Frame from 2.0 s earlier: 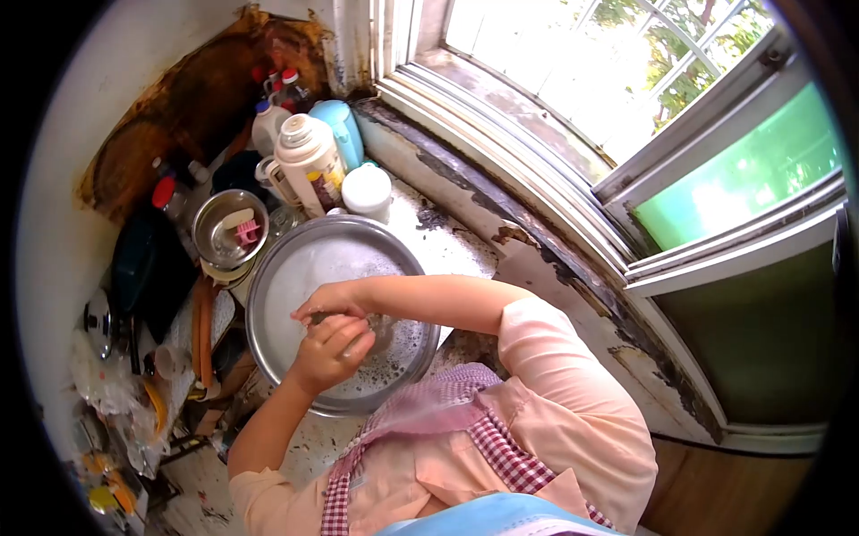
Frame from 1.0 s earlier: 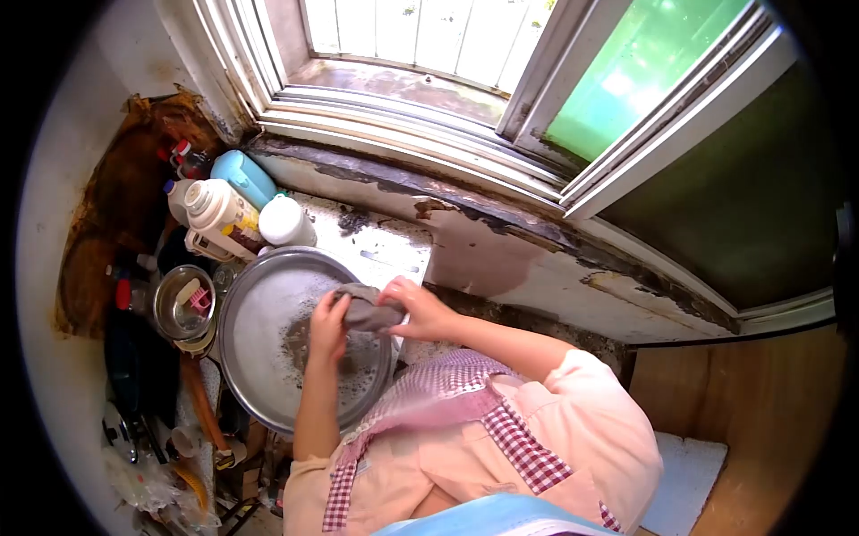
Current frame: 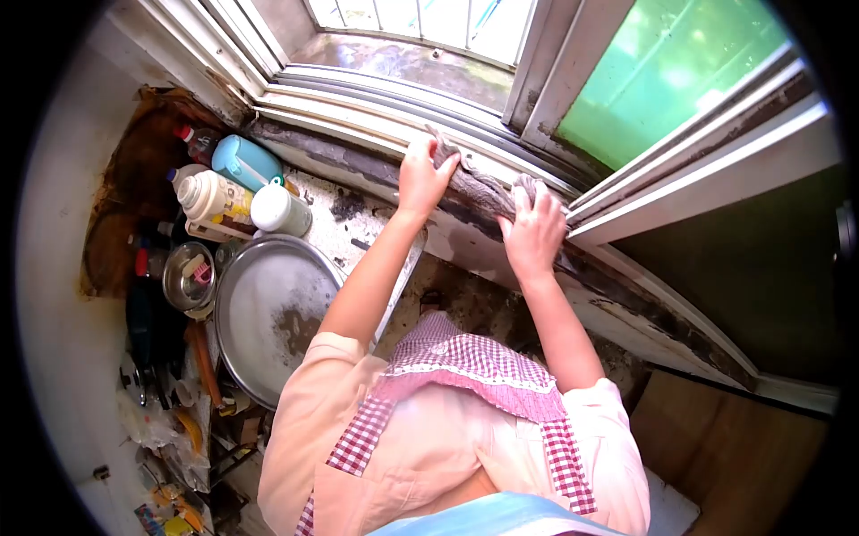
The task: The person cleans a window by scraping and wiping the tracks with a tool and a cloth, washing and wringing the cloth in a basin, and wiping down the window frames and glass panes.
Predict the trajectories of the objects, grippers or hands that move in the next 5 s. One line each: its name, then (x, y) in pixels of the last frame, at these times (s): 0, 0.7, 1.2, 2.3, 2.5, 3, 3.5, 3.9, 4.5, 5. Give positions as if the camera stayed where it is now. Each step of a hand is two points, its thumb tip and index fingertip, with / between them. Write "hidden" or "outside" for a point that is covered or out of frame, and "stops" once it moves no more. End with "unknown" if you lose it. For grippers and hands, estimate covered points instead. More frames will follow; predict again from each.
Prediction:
gray cleaning cloth: (481, 188) (506, 199) (514, 206) (575, 304) (580, 314) (582, 328) (565, 310) (572, 294) (417, 133) (403, 125)
steel wool scrubber: (346, 205) (346, 205) (333, 183) (511, 183) (530, 194) (506, 179) (476, 166) (465, 161) (314, 212) (314, 224)
left hand: (456, 156)/(439, 149) (480, 190)/(478, 191) (326, 187)/(324, 183) (499, 179)/(509, 173) (520, 191)/(531, 185) (496, 178)/(507, 171) (464, 166)/(476, 159) (457, 163)/(464, 155) (311, 213)/(307, 203) (404, 137)/(408, 131)
right hand: (504, 219)/(521, 191) (533, 226)/(527, 204) (537, 239)/(534, 205) (579, 317)/(598, 297) (581, 325)/(602, 308) (582, 336)/(604, 321) (570, 322)/(587, 304) (574, 312)/(591, 293) (440, 163)/(435, 133) (417, 148)/(415, 140)

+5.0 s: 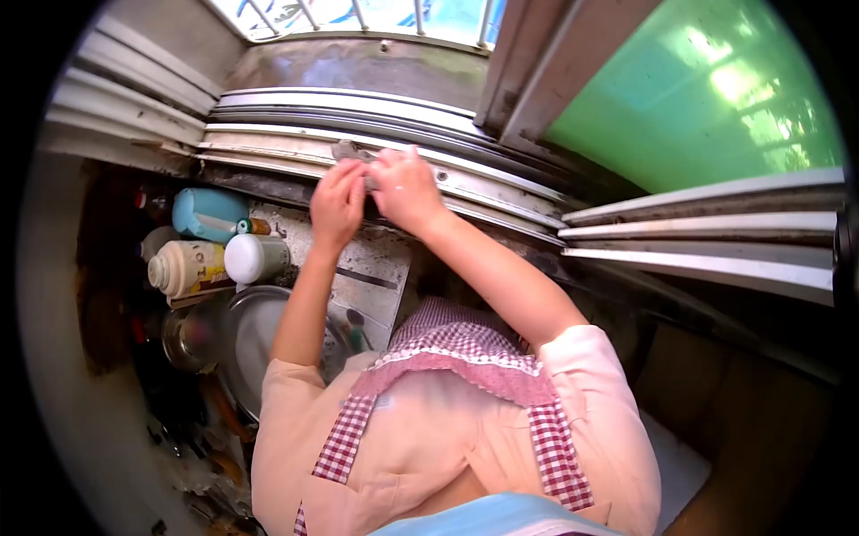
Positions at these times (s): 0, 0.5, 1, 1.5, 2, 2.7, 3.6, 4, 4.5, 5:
gray cleaning cloth: (357, 161) (469, 185) (616, 243) (653, 266) (835, 285) (714, 247) (550, 244) (584, 243) (575, 268) (728, 18)
left hand: (361, 176)/(365, 166) (474, 203)/(476, 190) (627, 264)/(648, 247) (664, 238)/(695, 217) unknown
right hand: (379, 184)/(376, 175) (488, 212)/(490, 198) (590, 325)/(609, 307) (632, 343)/(649, 328) (660, 364)/(679, 348) (624, 346)/(624, 333) (599, 345)/(596, 336) (595, 346)/(591, 337) (587, 337)/(583, 327) (610, 338)/(605, 328)

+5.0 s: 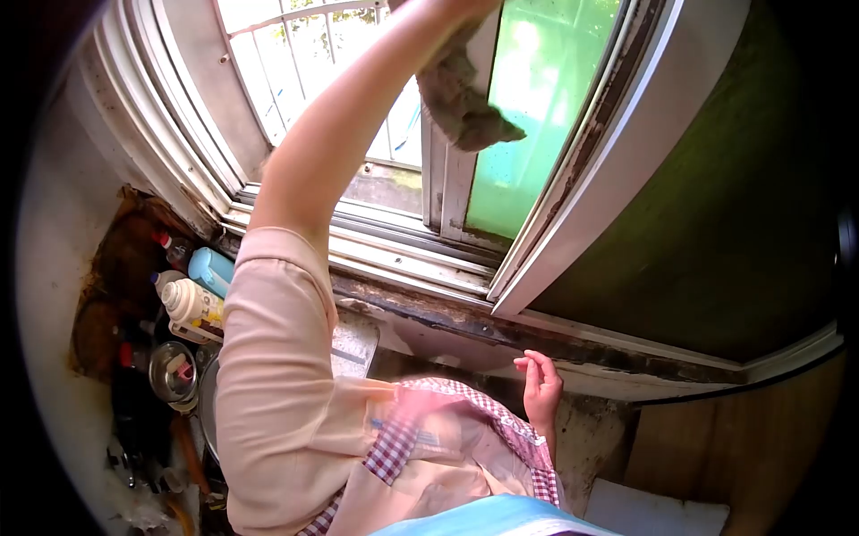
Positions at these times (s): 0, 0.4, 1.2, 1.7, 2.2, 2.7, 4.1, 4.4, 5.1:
gray cleaning cloth: (459, 96) (453, 225) (458, 199) (447, 253) (436, 237) (424, 160) (417, 211) (404, 215) (411, 223)
left hand: outside (446, 241)/(467, 234) (454, 192)/(465, 182) (443, 244)/(451, 239) (484, 255)/(497, 250) (410, 116)/(418, 105) (409, 193)/(413, 187) (426, 203)/(419, 186) (426, 207)/(427, 201)
right hand: (531, 361)/(526, 354) (524, 363)/(519, 355) (523, 356)/(517, 349) (527, 366)/(522, 360) (524, 376)/(519, 371) (541, 385)/(536, 380) (485, 372)/(480, 367) (492, 375)/(487, 371) (482, 380)/(479, 376)

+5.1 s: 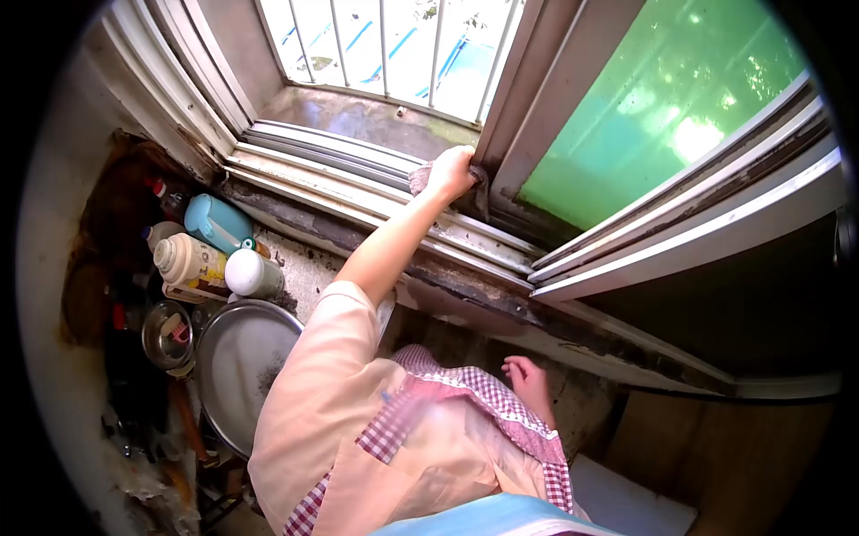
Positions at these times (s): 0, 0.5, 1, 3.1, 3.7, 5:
gray cleaning cloth: (454, 184) (504, 128) (461, 183) hidden (484, 173) outside
left hand: (473, 169)/(474, 162) (506, 93)/(518, 83) (474, 200)/(470, 196) unknown
right hand: (512, 365)/(508, 360) (522, 354)/(518, 349) (506, 348)/(502, 342) unknown

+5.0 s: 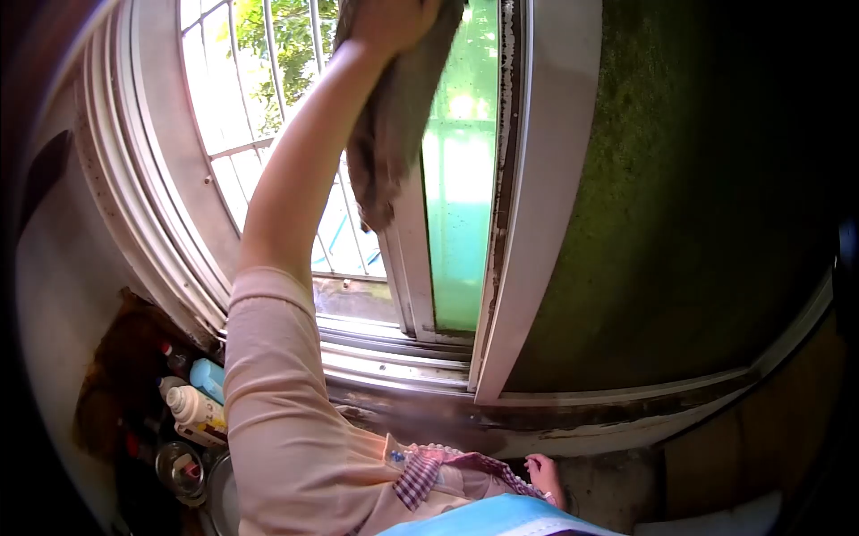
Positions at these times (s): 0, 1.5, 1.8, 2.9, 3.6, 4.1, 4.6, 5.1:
gray cleaning cloth: (396, 121) (471, 344) (464, 373) (498, 399) (526, 404) (632, 407) (512, 428) (482, 409)
left hand: outside (495, 322)/(488, 293) (484, 355)/(469, 321) (490, 383)/(502, 377) (492, 418)/(502, 407) (475, 359)/(469, 334) (476, 358)/(489, 333) (458, 345)/(474, 329)
right hand: (528, 461)/(526, 458) (535, 439)/(532, 435) (515, 421)/(511, 416) (508, 453)/(504, 449) (503, 412)/(519, 401) (627, 405)/(638, 400) (525, 405)/(537, 389) (483, 387)/(495, 377)

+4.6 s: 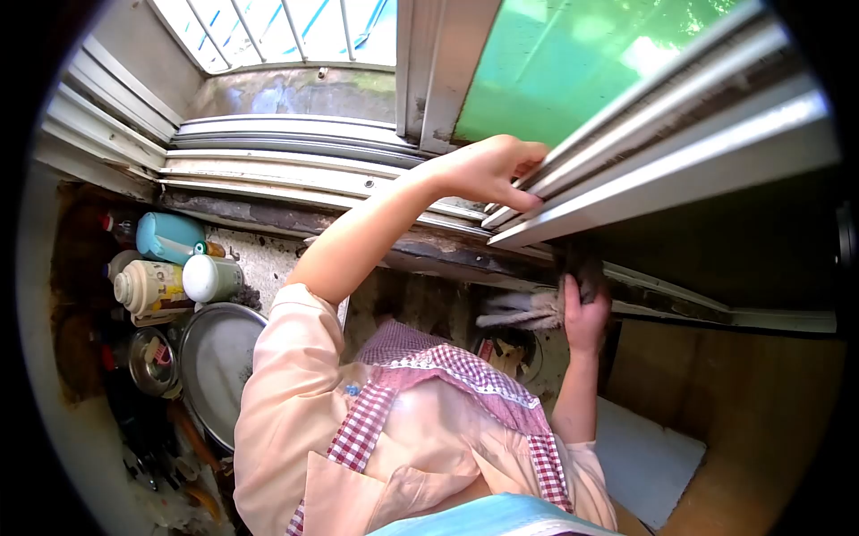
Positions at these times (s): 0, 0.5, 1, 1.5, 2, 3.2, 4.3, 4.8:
gray cleaning cloth: (544, 301) (517, 273) (506, 269) (423, 224) (381, 293) (628, 272) (519, 473) (607, 451)
sliding mesh window screen: (732, 241) (732, 241) (706, 247) (523, 139) (300, 83) (705, 153) (698, 254) (698, 254)
left hand: (530, 204)/(551, 171) (513, 181)/(539, 163) (545, 201)/(566, 152) (415, 179)/(381, 111) (172, 144)/(139, 143) (147, 115)/(128, 122) (634, 351)/(645, 348) (658, 424)/(671, 414)
right hand: (567, 277)/(583, 259) (522, 242)/(539, 230) (524, 238)/(547, 234) (394, 220)/(408, 196) (396, 293)/(399, 265) (617, 270)/(642, 256) (544, 476)/(539, 481) (614, 447)/(612, 449)

